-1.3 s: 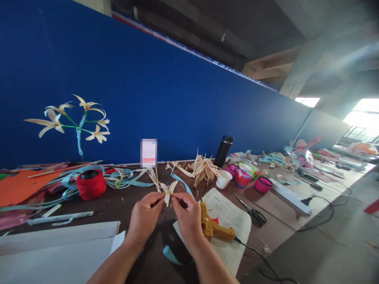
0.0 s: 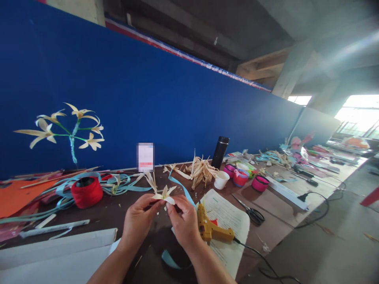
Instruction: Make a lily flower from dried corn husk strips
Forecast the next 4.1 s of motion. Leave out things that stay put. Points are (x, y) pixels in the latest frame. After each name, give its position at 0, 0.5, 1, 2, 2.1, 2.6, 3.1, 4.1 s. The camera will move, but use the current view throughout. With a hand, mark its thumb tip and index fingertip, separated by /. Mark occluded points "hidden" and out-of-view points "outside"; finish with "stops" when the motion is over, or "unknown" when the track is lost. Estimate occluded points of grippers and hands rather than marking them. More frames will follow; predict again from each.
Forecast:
corn husk lily flower: (165, 196) (164, 200) (154, 191) (145, 190) (146, 188) (152, 189) (153, 193) (157, 193)
left hand: (165, 202)/(163, 201) (164, 203)/(163, 202) (155, 197)/(153, 194) (145, 191)/(144, 189) (146, 192)/(145, 190) (152, 195)/(154, 193) (154, 198)/(157, 197) (156, 200)/(158, 198)
right hand: (170, 205)/(164, 200) (171, 203)/(166, 203) (167, 202)/(165, 202) (161, 201)/(158, 200) (163, 197)/(161, 196) (167, 193)/(165, 193) stops

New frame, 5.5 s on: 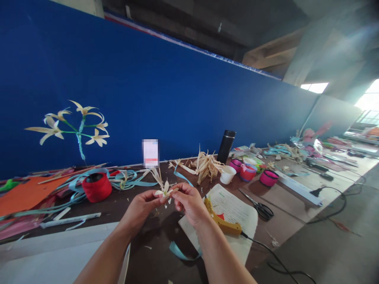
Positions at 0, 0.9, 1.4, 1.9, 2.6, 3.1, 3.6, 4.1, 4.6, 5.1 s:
yellow hot glue gun: (216, 219) (212, 219) (213, 210) (203, 212) (187, 214) (186, 213) (185, 213) (184, 214) stops
right hand: (172, 192)/(173, 191) (232, 227)/(222, 216) (227, 225)/(216, 210) unknown

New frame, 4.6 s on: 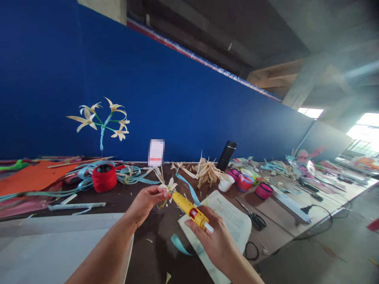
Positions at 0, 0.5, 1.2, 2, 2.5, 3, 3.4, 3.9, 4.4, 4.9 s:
corn husk lily flower: (170, 188) (170, 188) (171, 188) (170, 190) (172, 191) (176, 192) (175, 190) (175, 189) (177, 189) (177, 187)
yellow hot glue gun: (191, 210) (192, 211) (189, 212) (212, 221) (215, 226) stops
left hand: (169, 194)/(168, 194) (170, 194)/(167, 194) (171, 196)/(169, 195) (171, 196)/(168, 197) (172, 198)/(169, 200) (176, 199)/(172, 199) (175, 198)/(172, 197) (175, 196)/(173, 197) (175, 195)/(166, 192) (174, 192)/(164, 187)
right hand: (191, 221)/(195, 222) (191, 222)/(193, 220) (189, 221)/(190, 218) (224, 233)/(217, 219) (187, 196)/(180, 200) (179, 194)/(178, 197) (179, 191)/(177, 194) (178, 192)/(175, 192) (180, 191)/(178, 189) (184, 190)/(182, 189)

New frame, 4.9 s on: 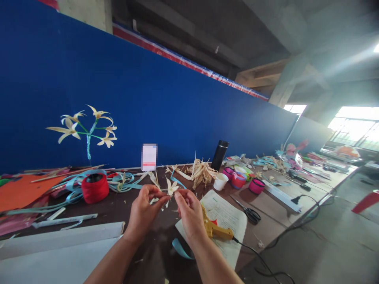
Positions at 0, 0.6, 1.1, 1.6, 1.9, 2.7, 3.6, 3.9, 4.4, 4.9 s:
corn husk lily flower: (171, 190) (173, 191) (170, 188) (164, 185) (170, 185) (164, 189) (165, 190) (168, 194) (170, 195) (168, 191)
left hand: (168, 196)/(157, 192) (166, 198)/(161, 196) (165, 195)/(156, 193) (164, 192)/(152, 188) (165, 193)/(160, 186) (165, 194)/(164, 196) (165, 195)/(164, 194) (165, 197)/(166, 197) (167, 198)/(170, 196) (169, 195)/(168, 193)
right hand: (177, 193)/(176, 192) (171, 197)/(171, 199) (171, 198)/(180, 183) (162, 198)/(163, 200) (167, 196)/(167, 202) (167, 202)/(171, 190) (172, 197)/(172, 193) (185, 189)/(180, 189) (180, 191)/(179, 190) (179, 193)/(178, 191)

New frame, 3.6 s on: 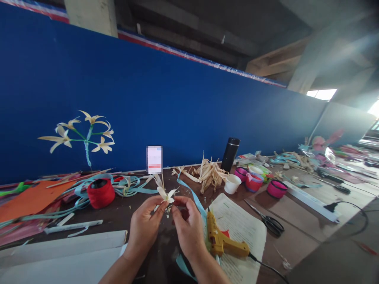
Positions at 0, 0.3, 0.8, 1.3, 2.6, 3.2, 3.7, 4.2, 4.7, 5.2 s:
corn husk lily flower: (166, 197) (170, 201) (172, 203) (170, 199) (169, 205) (169, 211) (168, 228) (161, 243) (160, 244) (143, 265)
left hand: (166, 203)/(167, 202) (167, 205)/(169, 205) (170, 207)/(173, 204) (171, 203)/(171, 200) (169, 211)/(172, 214) (169, 215)/(172, 219) (167, 231)/(170, 238) (163, 246)/(166, 253) (160, 249)/(165, 252) (140, 267)/(150, 274)
right hand: (174, 206)/(175, 201) (189, 197)/(183, 196) (183, 200)/(183, 197) (181, 202)/(181, 198) (180, 193)/(179, 199) (176, 202)/(178, 206) (175, 203)/(174, 185) (158, 230)/(153, 216) (154, 233)/(152, 217) (145, 242)/(138, 221)

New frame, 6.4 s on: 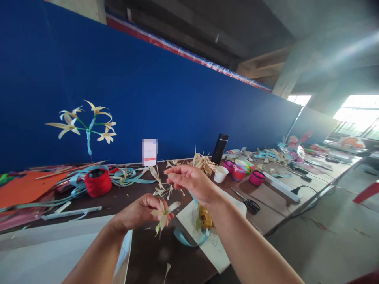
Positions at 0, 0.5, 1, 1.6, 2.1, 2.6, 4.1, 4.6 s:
corn husk lily flower: (163, 214) (138, 178) (134, 178) (137, 180) (138, 180) (138, 179) (169, 190) (170, 189)
thin corn husk stamen strip: hidden hidden hidden hidden hidden (162, 183) (180, 185) (176, 186)
left hand: (165, 217)/(163, 223) (137, 180)/(139, 179) (135, 182)/(137, 180) (136, 182)/(139, 181) (138, 182)/(141, 181) (139, 183)/(143, 181) (165, 195)/(168, 191) (166, 196)/(169, 192)
right hand: (169, 177)/(165, 174) (176, 183)/(175, 185) (168, 191)/(167, 191) (161, 191)/(158, 191) (162, 195)/(158, 195) (164, 185)/(161, 183) (179, 185)/(180, 186) (178, 187)/(178, 188)

